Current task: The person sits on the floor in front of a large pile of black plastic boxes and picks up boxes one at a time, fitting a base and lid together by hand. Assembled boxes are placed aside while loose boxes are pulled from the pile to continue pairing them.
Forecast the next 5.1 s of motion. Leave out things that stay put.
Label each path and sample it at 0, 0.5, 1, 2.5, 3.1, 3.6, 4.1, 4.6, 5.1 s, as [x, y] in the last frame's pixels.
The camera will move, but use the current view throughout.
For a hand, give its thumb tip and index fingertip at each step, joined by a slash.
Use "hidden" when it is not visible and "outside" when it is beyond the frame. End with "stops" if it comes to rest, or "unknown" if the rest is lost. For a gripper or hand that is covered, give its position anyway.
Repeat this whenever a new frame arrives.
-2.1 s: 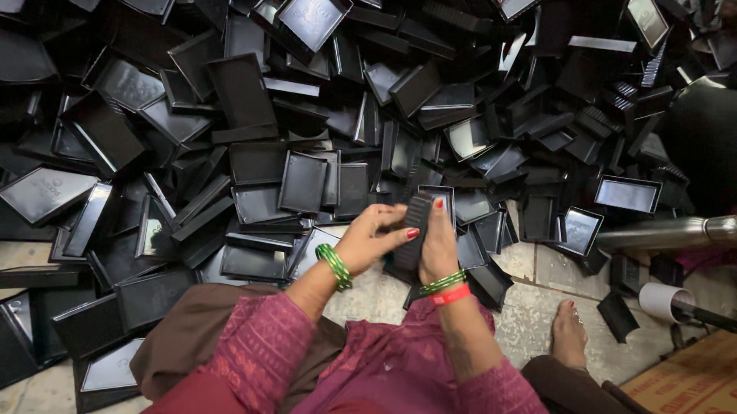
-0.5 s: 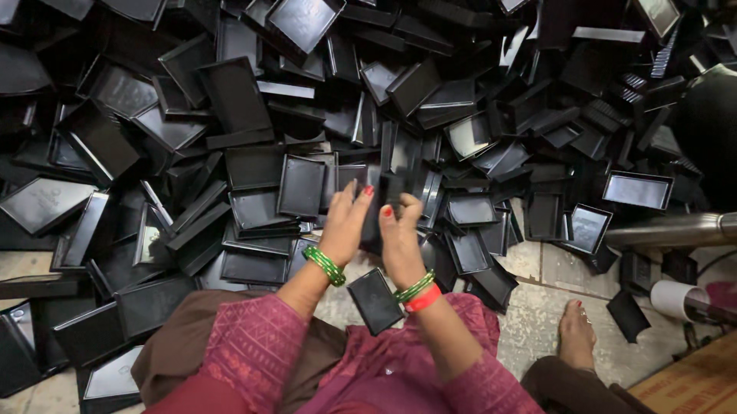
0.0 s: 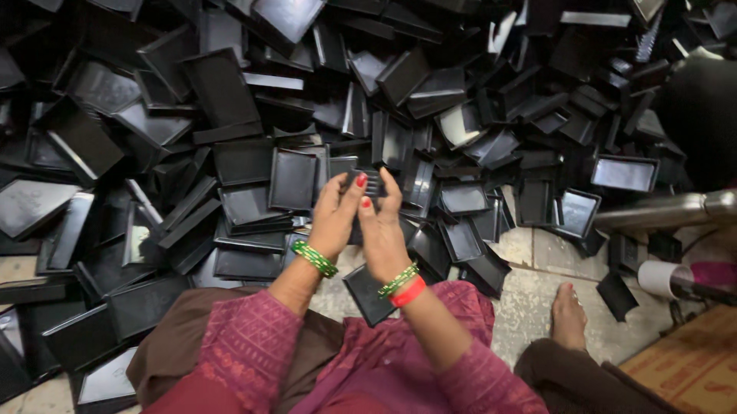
black plastic box: [363, 198] [361, 211] [365, 238] [370, 299] stops
black plastic box: hidden hidden hidden [355, 211] [362, 206] [346, 202] [351, 216] [368, 231] [379, 209]
left hand: [360, 182]/[357, 175] [327, 176]/[344, 179] [354, 186]/[335, 206] [356, 197]/[332, 181] [338, 175]/[360, 175] [320, 169]/[351, 184] [331, 169]/[345, 184] [352, 186]/[344, 205] [384, 208]/[370, 190]
right hand: [366, 202]/[384, 172] [360, 204]/[354, 179] [368, 251]/[367, 231] [378, 213]/[402, 189] [361, 209]/[376, 168] [348, 211]/[360, 175] [368, 205]/[357, 185] [369, 241]/[377, 213] [399, 215]/[397, 196]

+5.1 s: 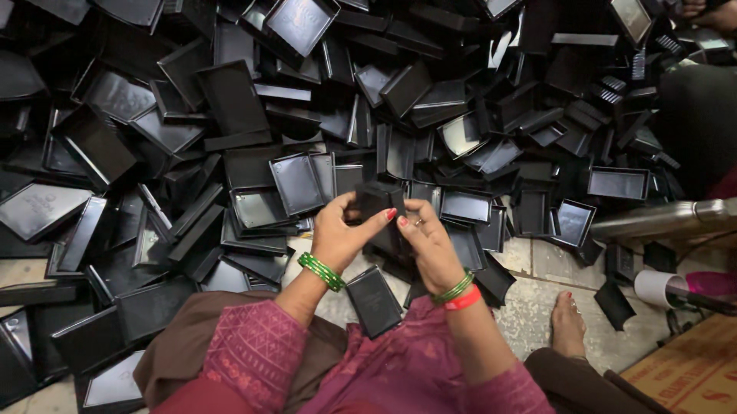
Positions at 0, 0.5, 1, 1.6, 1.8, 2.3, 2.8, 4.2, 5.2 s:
black plastic box: [381, 216] [402, 231] [398, 227] [396, 232] [395, 231] [378, 223] [386, 279] [382, 305] [382, 305]
black plastic box: hidden hidden hidden hidden hidden hidden hidden [361, 237] [356, 220]
black plastic box lid: hidden hidden hidden hidden hidden hidden hidden [456, 208] [374, 201]
left hand: [386, 216]/[372, 198] [389, 233]/[390, 205] [390, 231]/[397, 203] [391, 238]/[395, 205] [391, 240]/[394, 208] [384, 217]/[369, 201] [385, 268]/[366, 271] [366, 196]/[374, 206] [339, 178]/[380, 197]
right hand: [401, 223]/[399, 204] [417, 231]/[412, 200] [403, 232]/[407, 190] [408, 241]/[405, 201] [408, 243]/[405, 204] [384, 243]/[388, 209] [399, 263]/[409, 278] [441, 203]/[461, 190] [361, 236]/[379, 171]

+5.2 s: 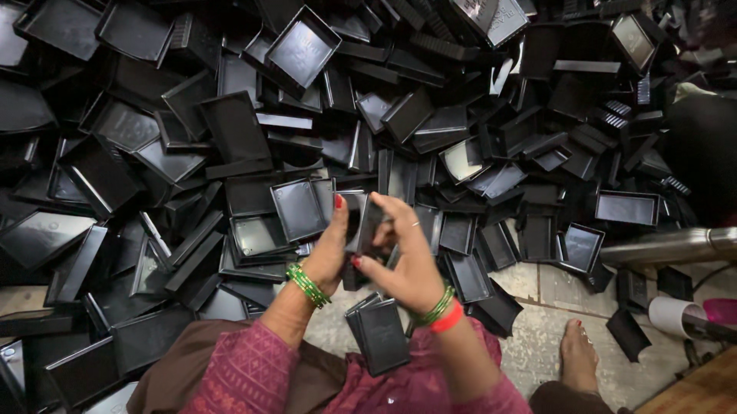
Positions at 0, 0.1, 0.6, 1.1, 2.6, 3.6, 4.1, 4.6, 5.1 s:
black plastic box: [356, 244] [362, 255] [365, 242] [385, 243] [414, 330] stops
black plastic box: hidden hidden hidden hidden [377, 240] [366, 231] [360, 233] [355, 236] [381, 230]
black plastic box lid: hidden hidden hidden [459, 234] [456, 232] [377, 229] [382, 226] [386, 224] [391, 221]
left hand: [338, 203]/[380, 221] [344, 203]/[384, 220] [336, 202]/[372, 203] [376, 227]/[380, 226] [373, 233]/[358, 232] [352, 202]/[371, 213] [328, 208]/[358, 197] [328, 207]/[352, 209] [382, 217]/[375, 202]
right hand: [360, 263]/[378, 197] [373, 254]/[395, 197] [361, 243]/[376, 210] [372, 248]/[403, 221] [448, 240]/[459, 234] [367, 241]/[376, 204] [366, 241]/[373, 206] [367, 238]/[362, 210] [401, 224]/[395, 196]

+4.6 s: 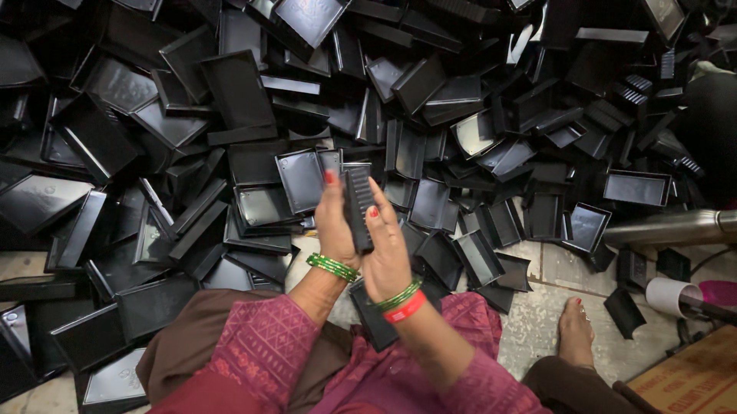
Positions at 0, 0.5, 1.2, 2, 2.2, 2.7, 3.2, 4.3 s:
black plastic box: [374, 319] [374, 319] [374, 319] hidden hidden hidden [379, 334] hidden
black plastic box: [416, 304] [416, 304] hidden hidden [406, 280] [422, 262] [373, 287] hidden
black plastic box: [359, 209] [386, 203] [363, 214] [374, 297] [372, 289] [369, 293] [368, 319] hidden
left hand: [332, 179]/[357, 181] [388, 190]/[381, 175] [328, 167]/[362, 181] [381, 290]/[340, 266] [376, 293]/[326, 261] [357, 263]/[324, 273] [377, 276]/[372, 282] outside
right hand: [373, 211]/[367, 182] [408, 198]/[402, 169] [384, 219]/[375, 189] [392, 305]/[395, 286] [410, 296]/[410, 272] [430, 279]/[427, 270] [373, 309]/[360, 278] [399, 274]/[391, 239]

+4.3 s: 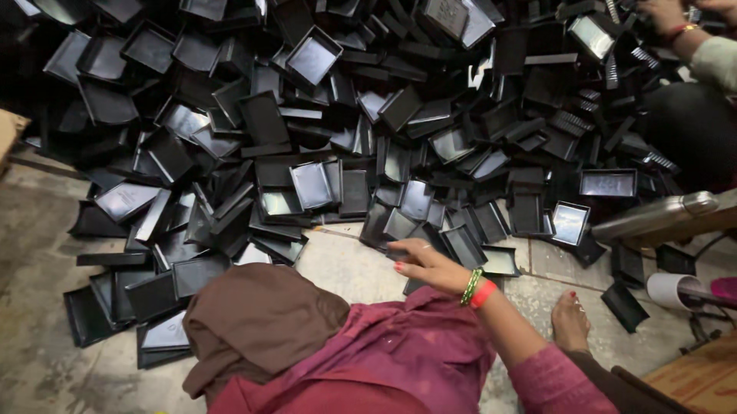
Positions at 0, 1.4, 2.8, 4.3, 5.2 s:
black plastic box: hidden [382, 216] [377, 202] [377, 280] [377, 280]
left hand: outside [377, 209]/[384, 209] [375, 200]/[382, 196] [383, 221]/[369, 224] [353, 184]/[366, 185]
right hand: [398, 270]/[392, 243] [499, 224]/[513, 208] [381, 204]/[390, 181] [470, 145]/[491, 129] [404, 260]/[409, 223]

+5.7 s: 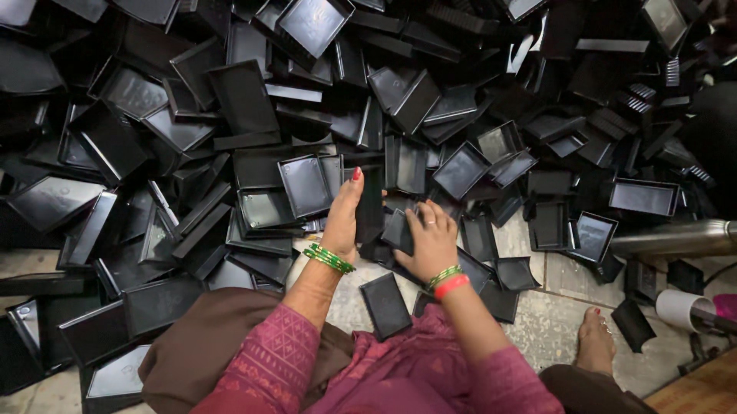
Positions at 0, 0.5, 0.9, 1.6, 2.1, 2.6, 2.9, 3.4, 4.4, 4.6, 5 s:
black plastic box: [368, 207] [381, 223] [386, 217] [393, 306] [403, 302] stops
black plastic box lid: [400, 232] [388, 220] hidden hidden hidden hidden hidden hidden hidden hidden hidden
black plastic box: hidden hidden hidden hidden [394, 210] [373, 228] [379, 232] [381, 231] [385, 230] [387, 234] [408, 256]
black plastic box lid: hidden hidden hidden hidden hidden [458, 218] [392, 229] [400, 225] hidden hidden hidden
left hand: [353, 173]/[375, 183] [359, 185]/[375, 181] [364, 191]/[398, 195] [391, 230]/[363, 207] [407, 239]/[378, 180] [357, 183]/[381, 196] [358, 186]/[396, 193] [358, 183]/[400, 190] [358, 192]/[383, 197] [378, 191]/[392, 205] [412, 235]/[402, 242]
right hand: [396, 254]/[407, 211] [382, 214]/[391, 189] [381, 209]/[401, 185] [405, 274]/[416, 274] [401, 216]/[402, 219] [468, 220]/[470, 204] [404, 218]/[409, 197] [402, 223]/[411, 191] [377, 236]/[386, 191] [381, 229]/[392, 190] [434, 218]/[428, 225]

